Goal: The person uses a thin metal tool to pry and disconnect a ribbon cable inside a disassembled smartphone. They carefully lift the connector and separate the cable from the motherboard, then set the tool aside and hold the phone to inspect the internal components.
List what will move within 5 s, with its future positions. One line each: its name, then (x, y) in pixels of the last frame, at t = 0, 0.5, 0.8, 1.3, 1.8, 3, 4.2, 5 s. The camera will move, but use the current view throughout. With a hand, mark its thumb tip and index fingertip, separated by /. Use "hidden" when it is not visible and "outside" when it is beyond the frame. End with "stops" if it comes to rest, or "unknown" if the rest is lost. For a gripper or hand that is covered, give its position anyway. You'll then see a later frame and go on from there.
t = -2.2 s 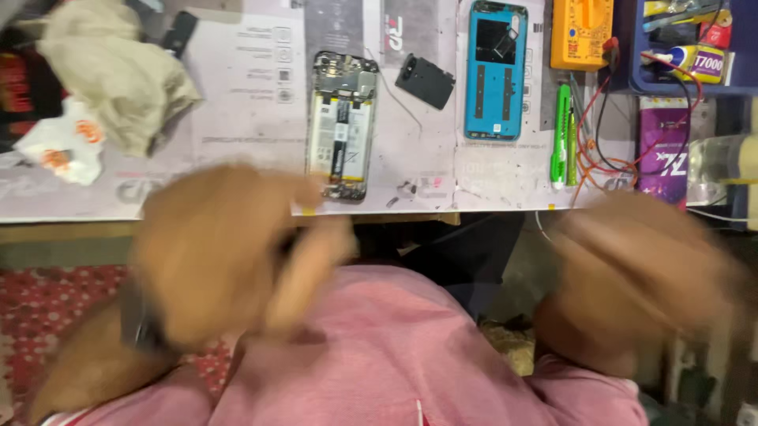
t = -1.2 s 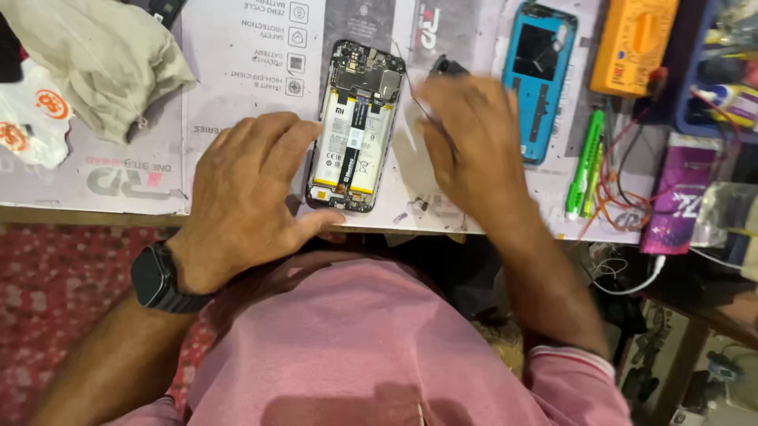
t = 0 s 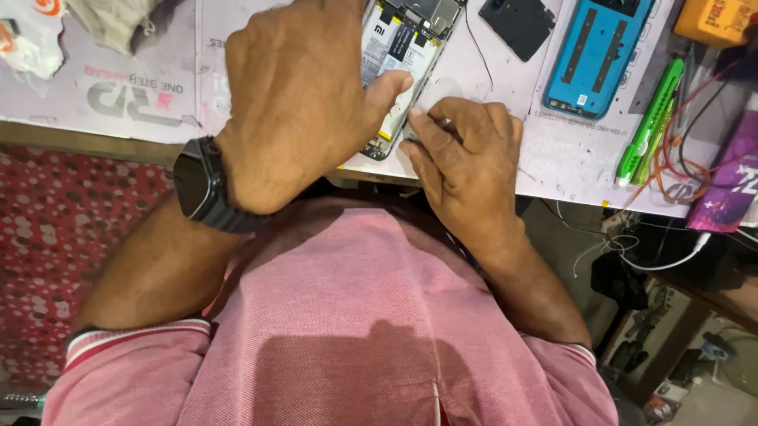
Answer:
opened smartphone with exposed battery: (400, 62) (382, 70) (397, 94) (402, 99) (404, 101) (388, 105) stops
thin black antenna wire: (473, 38) (473, 38) (473, 38) (473, 38) (471, 72) (555, 12) hidden hidden
black plastic motherboard cover: (516, 21) (516, 21) (517, 56) (539, 84) (573, 128) stops
left hand: (398, 81)/(356, 13) (378, 94)/(348, 32) (400, 122)/(390, 37) (411, 155)/(401, 27) (412, 157)/(378, 29) (548, 50)/(539, 43) (475, 106)/(464, 98) outside
right hand: (402, 147)/(409, 114) (499, 99)/(519, 74) (506, 68)/(518, 35) (482, 65)/(497, 33) outside outside (539, 63)/(540, 58) (351, 177)/(406, 132)

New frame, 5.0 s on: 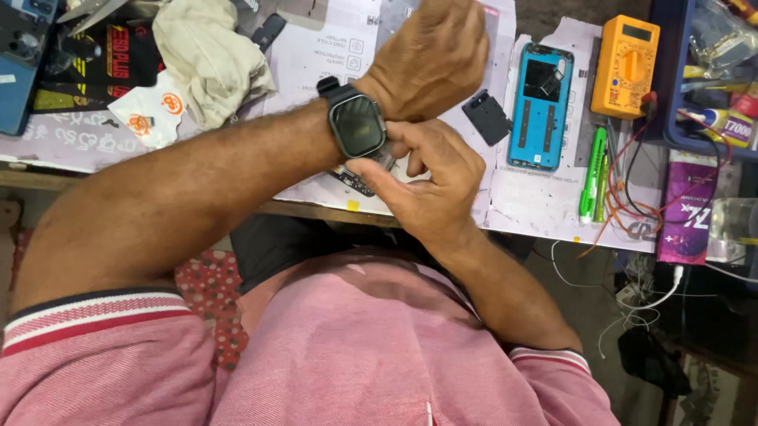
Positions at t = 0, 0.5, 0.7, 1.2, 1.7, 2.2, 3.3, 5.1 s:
opened smartphone with exposed battery: (377, 144) (377, 144) (377, 144) (377, 144) (384, 135) (376, 127) (393, 117) (392, 134)
left hand: (464, 46)/(437, 44) (485, 51)/(456, 49) (487, 56)/(462, 43) (372, 108)/(355, 91) (410, 151)/(363, 90) (392, 127)/(354, 104) (401, 85)/(395, 83) (408, 91)/(385, 81)
right hand: (349, 165)/(385, 124) (364, 156)/(405, 123) (362, 156)/(403, 124) (454, 156)/(464, 141) (419, 149)/(436, 93) (443, 144)/(456, 113) (461, 134)/(466, 117) (465, 166)/(457, 142)

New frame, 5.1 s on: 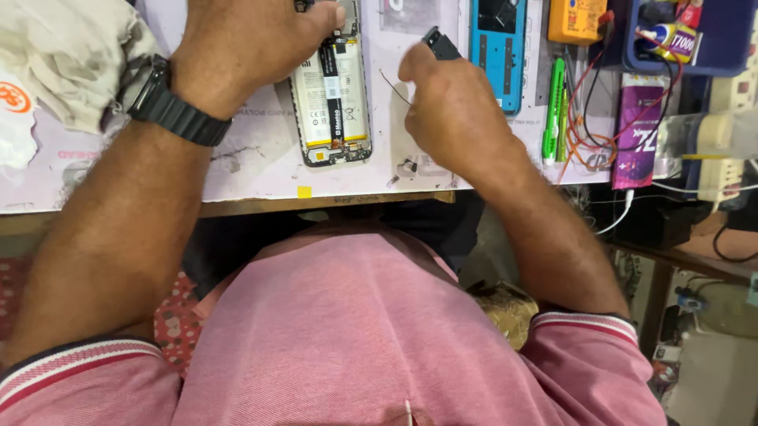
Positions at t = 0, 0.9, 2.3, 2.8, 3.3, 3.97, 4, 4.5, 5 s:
opened smartphone with exposed battery: (330, 73) (318, 57) (324, 55) (312, 88) (305, 91) (306, 82) (307, 83) (308, 81) (309, 88)
thin black antenna wire: (406, 101) (420, 81) (361, 24) (375, 56) (360, 49) (353, 56) stops
left hand: (339, 13)/(308, 2) (323, 7)/outside (343, 22)/(335, 10) (320, 60)/(328, 18) (319, 52)/(332, 30) (322, 42)/(336, 25) (322, 42)/(335, 26) (324, 38)/(334, 21) (321, 40)/(328, 24)
right hand: (420, 101)/(408, 73) (415, 86)/(419, 74) (356, 31)/(364, 17) (373, 64)/(380, 57) (358, 55)/(365, 43) (358, 64)/(365, 54) (359, 64)/(366, 55) (364, 65)/(369, 62) (362, 67)/(368, 70)

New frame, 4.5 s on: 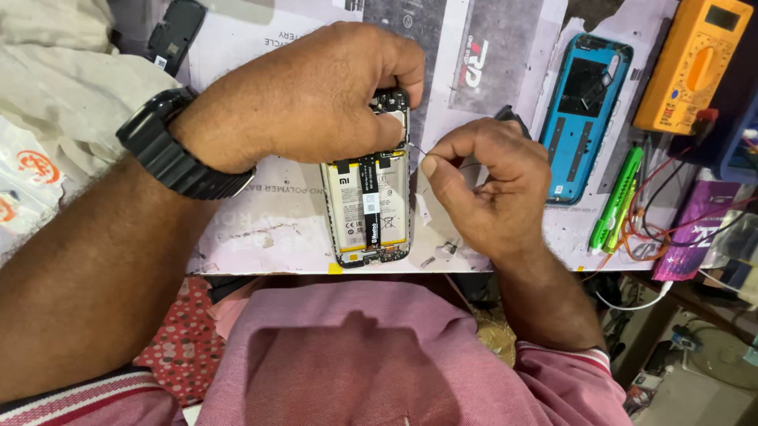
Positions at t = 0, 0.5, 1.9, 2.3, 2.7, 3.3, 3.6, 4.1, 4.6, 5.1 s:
thin black antenna wire: (428, 155) (425, 154) (415, 155) (413, 157) stops
left hand: (396, 132)/(411, 112) (391, 131)/(402, 111) (393, 138)/(392, 111) (393, 139)/(390, 111) (396, 142)/(390, 111) (393, 139)/(392, 109) (392, 138)/(393, 109) (392, 139)/(391, 109) (393, 142)/(388, 112) (398, 144)/(386, 113)
right hand: (434, 162)/(440, 163) (429, 160)/(435, 165) (419, 158)/(427, 167) (416, 160)/(423, 165) (414, 162)/(422, 166) (415, 161)/(422, 168) (416, 160)/(423, 168) (415, 161)/(425, 170) stops

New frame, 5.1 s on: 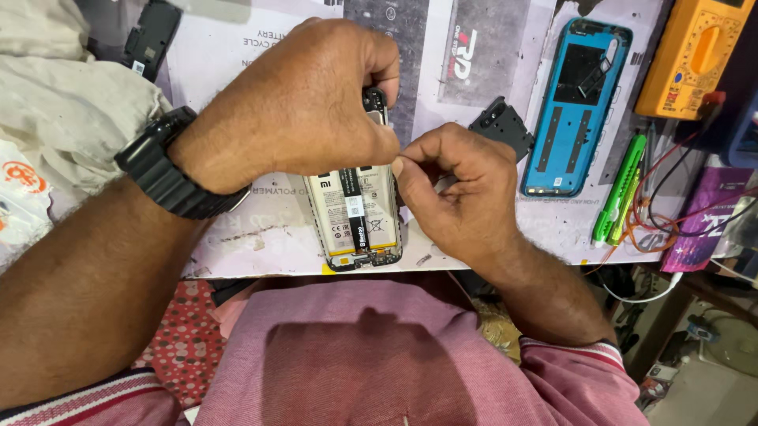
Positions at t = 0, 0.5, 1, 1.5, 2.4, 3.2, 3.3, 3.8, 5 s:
left hand: (385, 140)/(372, 108) (382, 142)/(368, 109) (377, 132)/(381, 101) (374, 133)/(392, 104) (362, 125)/(388, 103) (378, 135)/(388, 108) stops

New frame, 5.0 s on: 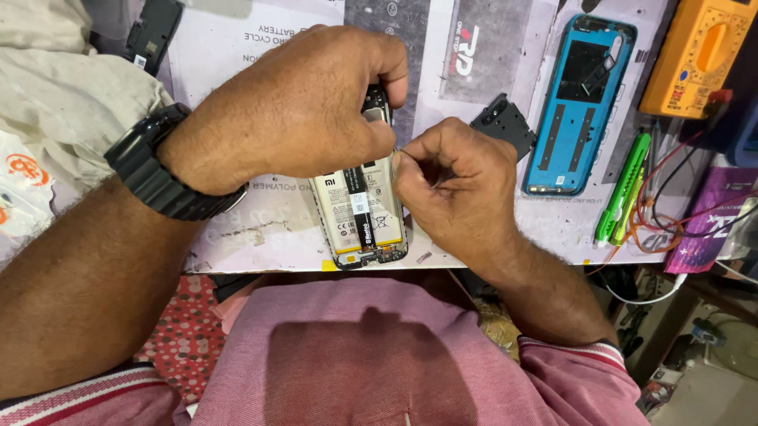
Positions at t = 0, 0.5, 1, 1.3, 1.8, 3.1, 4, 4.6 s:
thin black antenna wire: (397, 151) (396, 151) (399, 148) (401, 142) (416, 156) (417, 148) (403, 150) (402, 146)
left hand: (382, 134)/(388, 102) (381, 136)/(385, 106) (385, 133)/(389, 101) (381, 129)/(379, 104) (388, 127)/(383, 96) (391, 117)/(386, 83) (377, 116)/(371, 87) (382, 114)/(385, 94)
right hand: (401, 156)/(415, 164) (398, 156)/(412, 163) (398, 155)/(401, 148) (405, 143)/(396, 132) (411, 130)/(406, 133) (406, 124)/(405, 127) (399, 142)/(399, 141) (403, 133)/(404, 133)

